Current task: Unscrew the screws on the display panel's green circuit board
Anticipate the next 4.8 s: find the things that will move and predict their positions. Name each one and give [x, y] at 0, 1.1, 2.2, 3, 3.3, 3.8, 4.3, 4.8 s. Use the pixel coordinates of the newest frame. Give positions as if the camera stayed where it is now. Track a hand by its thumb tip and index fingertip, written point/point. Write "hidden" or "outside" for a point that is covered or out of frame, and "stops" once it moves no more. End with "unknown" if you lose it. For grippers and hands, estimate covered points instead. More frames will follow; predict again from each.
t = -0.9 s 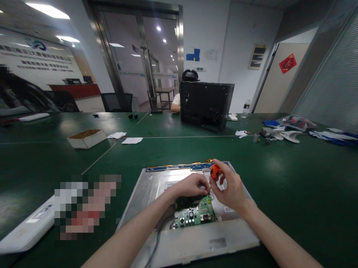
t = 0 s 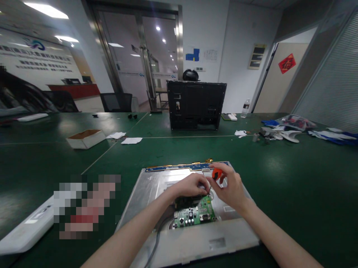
right hand: [210, 178]/[213, 167] [211, 176]/[211, 164] [210, 177]/[209, 165] stops

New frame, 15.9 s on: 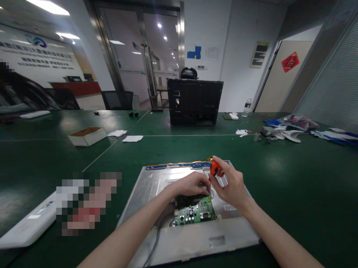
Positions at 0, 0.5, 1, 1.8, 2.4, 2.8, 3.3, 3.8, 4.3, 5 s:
orange and black screwdriver: [214, 170] [213, 171] [214, 172] [215, 173] [215, 173] [215, 173] [215, 172] [218, 173] [219, 173] [229, 171]
left hand: [208, 195]/[209, 193] [208, 195]/[209, 194] [209, 195]/[210, 195] [208, 194]/[209, 194] [208, 194]/[210, 194] [207, 193]/[209, 193] [206, 193]/[209, 193] [205, 192]/[210, 192] [185, 174]/[185, 174] [184, 181]/[187, 183]
right hand: [212, 175]/[213, 158] [212, 175]/[211, 159] [213, 177]/[213, 160] [212, 175]/[213, 161] [213, 178]/[213, 162] [213, 178]/[214, 163] [211, 176]/[214, 162] [214, 175]/[219, 161] [214, 174]/[219, 161] [224, 172]/[232, 157]

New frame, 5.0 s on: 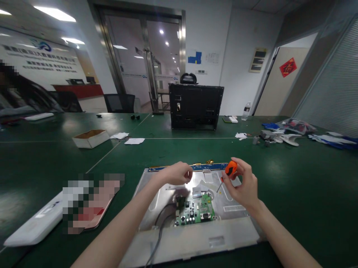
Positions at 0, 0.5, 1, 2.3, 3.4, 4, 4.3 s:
orange and black screwdriver: [229, 173] [256, 200] [249, 191] [237, 186] [236, 186] [234, 187] [234, 187]
left hand: [185, 183]/[189, 185] [212, 215]/[217, 221] [214, 232]/[219, 231] [213, 215]/[212, 217] [210, 219]/[211, 222] stops
right hand: [224, 174]/[232, 160] [250, 198]/[267, 182] [244, 192]/[255, 174] [232, 186]/[238, 170] [231, 188]/[237, 171] [229, 189]/[234, 174] [229, 190]/[233, 174]

